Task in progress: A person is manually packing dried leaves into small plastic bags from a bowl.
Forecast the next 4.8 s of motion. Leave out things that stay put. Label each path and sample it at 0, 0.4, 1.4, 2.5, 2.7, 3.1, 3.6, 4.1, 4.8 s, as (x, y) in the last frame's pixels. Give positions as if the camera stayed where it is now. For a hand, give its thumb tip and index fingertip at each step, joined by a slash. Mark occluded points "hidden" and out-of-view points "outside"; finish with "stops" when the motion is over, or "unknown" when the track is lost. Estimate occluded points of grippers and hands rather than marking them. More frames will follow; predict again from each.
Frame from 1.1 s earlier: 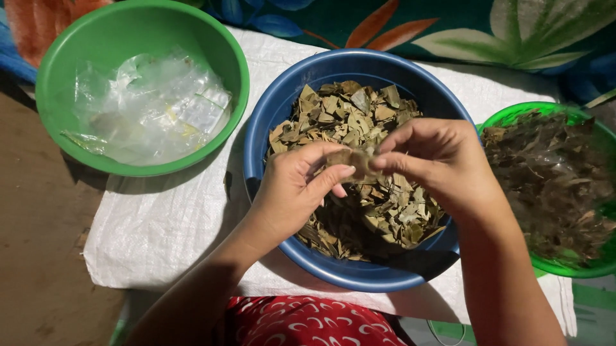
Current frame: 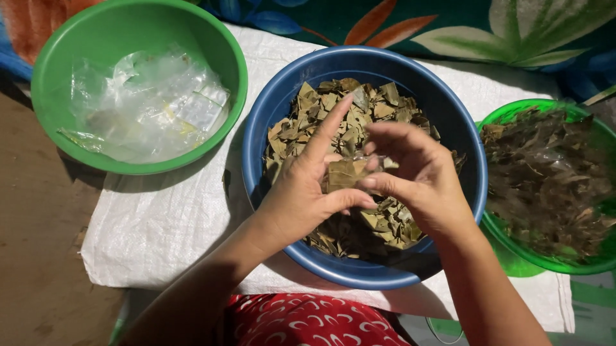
small clear plastic bag of dried leaves: (350, 174) (351, 164) (338, 163) (359, 167) (360, 169) (359, 175) (358, 184) (565, 235) hidden
left hand: (371, 200)/(344, 95) (360, 176)/(359, 168) (337, 160)/(345, 145) (365, 187)/(364, 136) (361, 184)/(361, 134) (366, 189)/(369, 130) (367, 195)/(362, 125) (357, 220)/(363, 172) (358, 218)/(366, 179)
right hand: (367, 184)/(370, 141) (369, 169)/(376, 169) (426, 156)/(423, 143) (383, 165)/(396, 168) (377, 171)/(376, 168) (378, 178)/(385, 173) (375, 203)/(357, 181) (572, 243)/outside (515, 222)/(512, 209)

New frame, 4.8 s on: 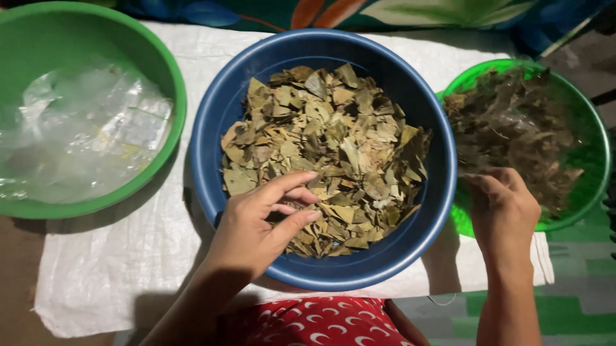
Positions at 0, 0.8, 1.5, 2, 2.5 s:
left hand: (311, 216)/(313, 174) (274, 196)/(275, 163) (273, 199)/(278, 177) (6, 63)/outside (82, 85)/(82, 75)
right hand: (474, 187)/(470, 175) (316, 220)/(266, 193) (349, 226)/(317, 178) (323, 216)/(314, 185) (324, 217)/(318, 189)

